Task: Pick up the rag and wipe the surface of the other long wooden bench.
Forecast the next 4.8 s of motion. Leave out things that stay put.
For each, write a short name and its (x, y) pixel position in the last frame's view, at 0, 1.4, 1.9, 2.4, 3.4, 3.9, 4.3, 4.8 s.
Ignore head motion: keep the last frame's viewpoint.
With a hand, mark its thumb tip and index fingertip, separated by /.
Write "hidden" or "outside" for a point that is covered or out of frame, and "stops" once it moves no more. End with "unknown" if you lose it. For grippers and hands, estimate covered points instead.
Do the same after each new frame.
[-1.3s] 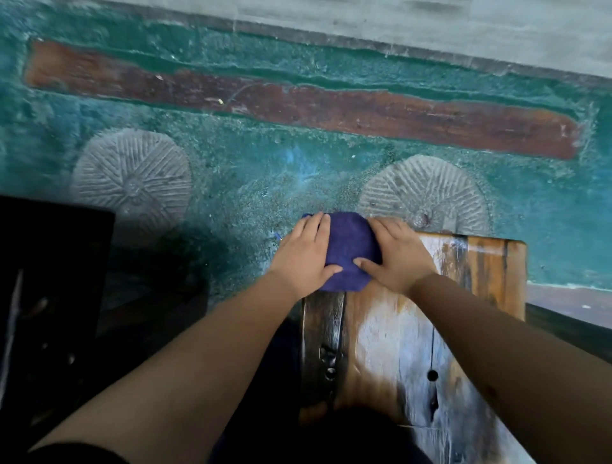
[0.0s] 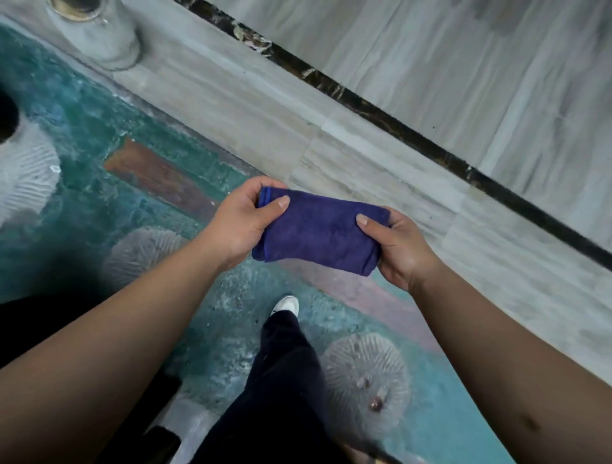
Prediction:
purple folded rag: (320, 232) outside outside outside outside outside outside outside
left hand: (287, 201)/(285, 193) outside outside outside outside outside outside outside
right hand: (356, 222)/(351, 215) outside outside outside outside outside outside outside

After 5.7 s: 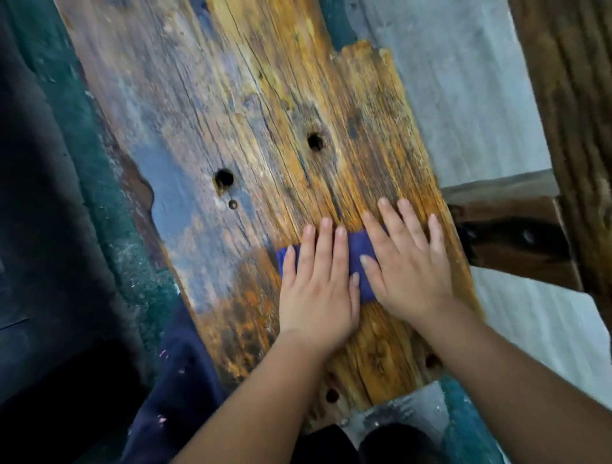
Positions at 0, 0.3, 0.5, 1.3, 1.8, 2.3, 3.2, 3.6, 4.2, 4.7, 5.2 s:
purple folded rag: (352, 266) (272, 108) (222, 18) (316, 202) (376, 288) (338, 79) outside outside (127, 26) outside outside
left hand: (351, 273)/(334, 228) (271, 116)/(249, 70) (218, 22)/outside (324, 221)/(302, 175) (372, 311)/(361, 257) (330, 98)/(326, 50) outside outside (103, 56)/(110, 23) outside outside
right hand: (366, 254)/(370, 212) (284, 98)/(288, 55) (230, 3)/outside (330, 201)/(337, 163) (385, 276)/(407, 245) (344, 60)/(369, 35) outside outside (123, 49)/(159, 13) outside outside

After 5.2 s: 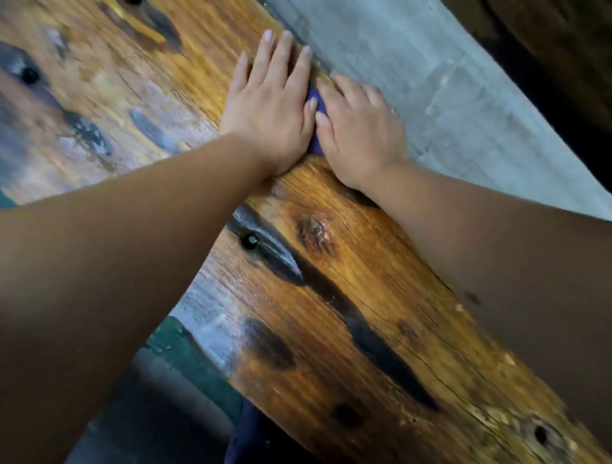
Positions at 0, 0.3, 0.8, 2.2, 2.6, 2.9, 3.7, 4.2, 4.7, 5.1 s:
purple folded rag: (316, 120) (316, 122) (357, 321) outside outside (133, 184) (171, 149) outside outside (78, 76)
left hand: (309, 98)/(297, 49) (307, 112)/(296, 68) (350, 352)/(332, 305) outside outside (147, 228)/(118, 178) (161, 157)/(135, 116) outside outside (77, 99)/(49, 71)
right hand: (320, 112)/(323, 79) (319, 126)/(322, 89) (369, 333)/(360, 299) outside outside (140, 183)/(156, 156) (174, 144)/(195, 104) outside outside (80, 74)/(95, 47)

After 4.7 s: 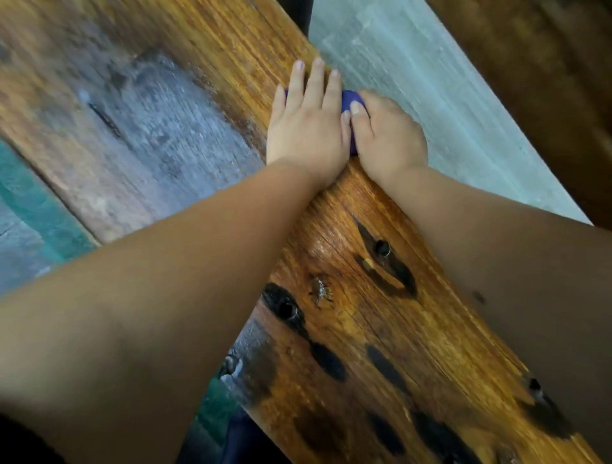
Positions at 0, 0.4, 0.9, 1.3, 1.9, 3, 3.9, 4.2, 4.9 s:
purple folded rag: (350, 115) (326, 310) (333, 356) (208, 198) outside (209, 272) outside outside (187, 160)
left hand: (342, 112)/(329, 75) (326, 334)/(296, 297) (333, 379)/(310, 338) (205, 210)/(175, 183) outside (208, 298)/(192, 277) outside outside (193, 180)/(168, 155)
right hand: (358, 102)/(353, 103) (337, 318)/(336, 278) (337, 355)/(336, 315) (213, 190)/(210, 151) outside (216, 278)/(225, 244) outside outside (196, 163)/(199, 128)

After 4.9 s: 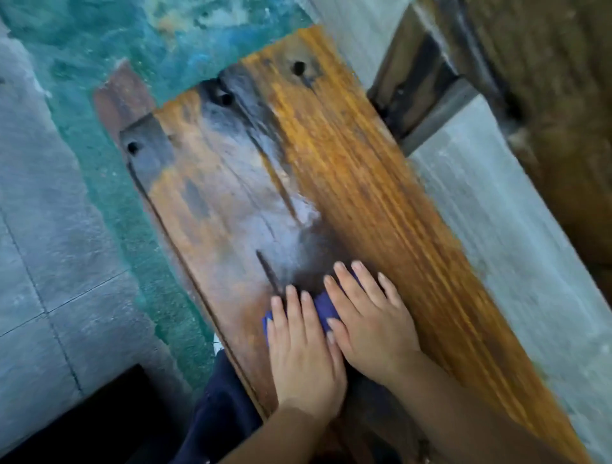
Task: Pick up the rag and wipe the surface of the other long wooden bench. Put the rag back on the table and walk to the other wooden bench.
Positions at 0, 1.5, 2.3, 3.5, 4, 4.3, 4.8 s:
purple folded rag: (323, 311) (276, 60) (257, 185) hidden hidden hidden hidden
left hand: (328, 334)/(304, 299) (272, 68)/(259, 45) (217, 196)/(216, 181) unknown
right hand: (334, 319)/(334, 281) (271, 52)/(277, 38) (277, 193)/(276, 163) unknown

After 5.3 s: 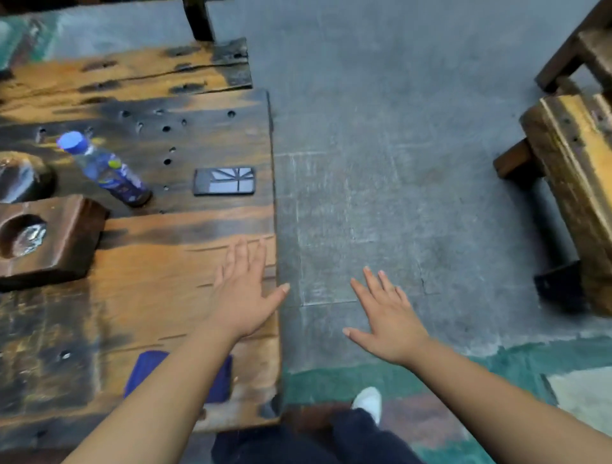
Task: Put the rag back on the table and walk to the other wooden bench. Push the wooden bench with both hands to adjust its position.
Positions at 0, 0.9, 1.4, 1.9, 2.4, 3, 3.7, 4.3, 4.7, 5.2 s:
long wooden bench with backrest and black knots: (124, 72) (124, 72) (124, 72) (124, 72) (124, 72) (124, 72) (110, 62) (113, 64) (114, 68) (107, 78)
left hand: (285, 283)/(260, 237) (352, 8)/outside outside outside outside outside outside outside outside outside
right hand: (343, 328)/(352, 278) (401, 30)/(404, 16) outside outside outside outside outside outside outside outside

